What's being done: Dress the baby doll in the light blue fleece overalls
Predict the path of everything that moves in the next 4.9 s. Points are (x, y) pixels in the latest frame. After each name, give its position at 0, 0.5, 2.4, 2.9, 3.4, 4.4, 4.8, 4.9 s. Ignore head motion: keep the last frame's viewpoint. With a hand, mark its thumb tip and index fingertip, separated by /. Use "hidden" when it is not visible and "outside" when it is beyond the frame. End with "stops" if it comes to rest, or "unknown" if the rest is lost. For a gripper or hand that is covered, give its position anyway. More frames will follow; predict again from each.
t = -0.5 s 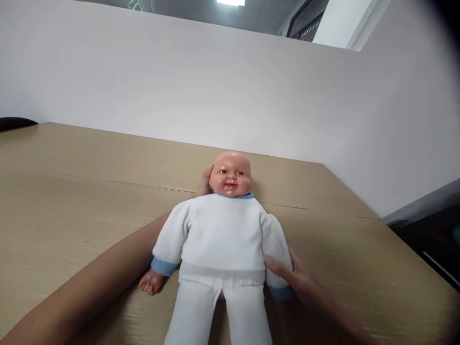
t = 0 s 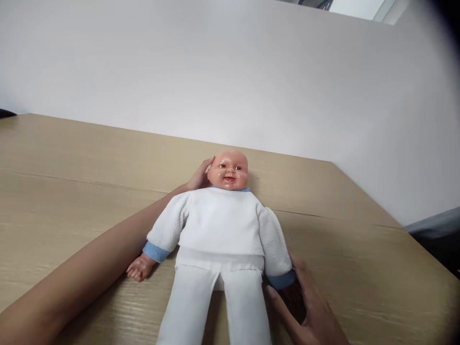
baby doll in white outfit: (221, 244) (221, 243) outside stops

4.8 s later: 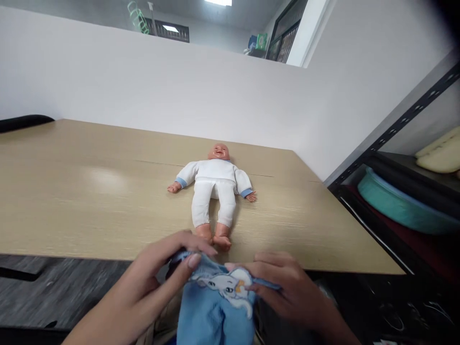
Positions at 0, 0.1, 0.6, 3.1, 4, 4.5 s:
light blue fleece overalls: (217, 307) (218, 286) (232, 212) (221, 225) (217, 199) (210, 230)
left hand: (193, 260)/(207, 253) (200, 229)/(210, 225) (212, 152)/(227, 159) (215, 226)/(210, 224) (206, 190)/(202, 195) (195, 223)/(197, 219)
right hand: (248, 288)/(232, 279) (254, 268)/(237, 257) (248, 154)/(238, 157) (225, 242)/(214, 224) (221, 191)/(223, 189) (212, 223)/(214, 218)

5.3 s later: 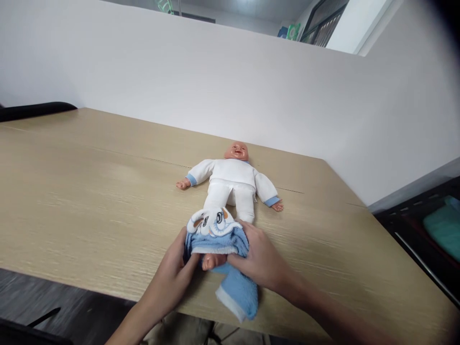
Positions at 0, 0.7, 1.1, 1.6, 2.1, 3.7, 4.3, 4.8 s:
light blue fleece overalls: (221, 247) (234, 236) (239, 237) (242, 237) (243, 236) (248, 237) (244, 230) (245, 241)
left hand: (202, 242)/(201, 221) (205, 222)/(208, 206) (239, 217)/(231, 207) (252, 214)/(252, 197) (247, 226)/(248, 215) (242, 238)/(242, 238) (234, 241)/(245, 231) (252, 234)/(254, 231)
right hand: (228, 254)/(223, 236) (254, 226)/(247, 213) (260, 220)/(258, 210) (260, 230)/(248, 212) (267, 210)/(262, 209) (279, 242)/(250, 239) (269, 252)/(246, 226) (257, 245)/(255, 228)

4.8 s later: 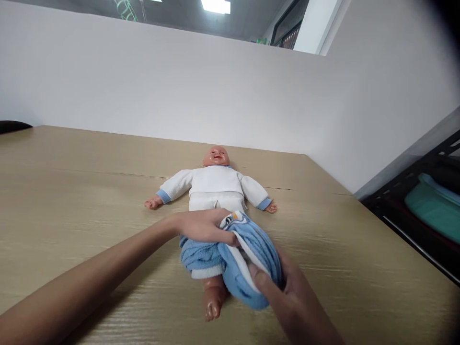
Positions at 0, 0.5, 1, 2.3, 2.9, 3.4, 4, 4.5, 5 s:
light blue fleece overalls: (234, 257) (239, 273) (238, 274) (221, 235) (214, 236) (218, 222) (217, 226) (219, 229) (219, 223)
left hand: (240, 247)/(242, 242) (228, 280)/(241, 249) (234, 272)/(246, 239) (207, 215)/(207, 208) (194, 195)/(192, 204) (209, 181)/(206, 184) (197, 199)/(200, 200) (186, 216)/(193, 205) (191, 199)/(187, 201)
right hand: (247, 260)/(245, 238) (262, 295)/(264, 274) (258, 285)/(255, 266) (247, 207)/(244, 211) (244, 213)/(244, 217) (232, 186)/(232, 190) (246, 194)/(238, 195) (250, 225)/(244, 206) (248, 202)/(248, 208)

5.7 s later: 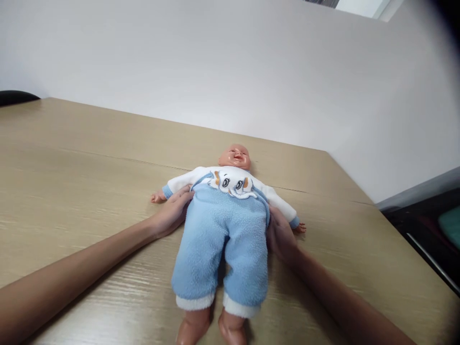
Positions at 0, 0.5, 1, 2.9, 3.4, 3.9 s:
left hand: (200, 194)/(201, 192) (211, 189)/(209, 192) (201, 205)/(201, 202) (206, 198)/(199, 206) (197, 192)/(198, 193) (203, 185)/(204, 189)
right hand: (262, 203)/(261, 213) (258, 200)/(259, 202) (264, 208)/(259, 210) (265, 210)/(269, 221) (263, 216)/(260, 212) (261, 196)/(261, 204)

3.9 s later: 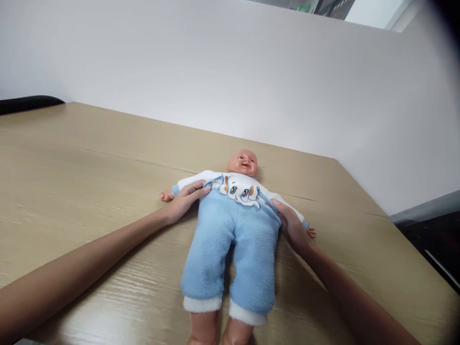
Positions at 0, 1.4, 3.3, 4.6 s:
baby doll in white outfit: (238, 206) (234, 196) (236, 200) (236, 205)
light blue fleece overalls: (234, 240) (227, 227) (232, 232) (230, 239)
left hand: (212, 189)/(212, 193) (197, 191)/(198, 187) (230, 171)/(229, 173) (273, 188)/(275, 187)
right hand: (268, 202)/(269, 211) (217, 171)/(203, 164) (237, 176)/(242, 178) (269, 192)/(269, 182)

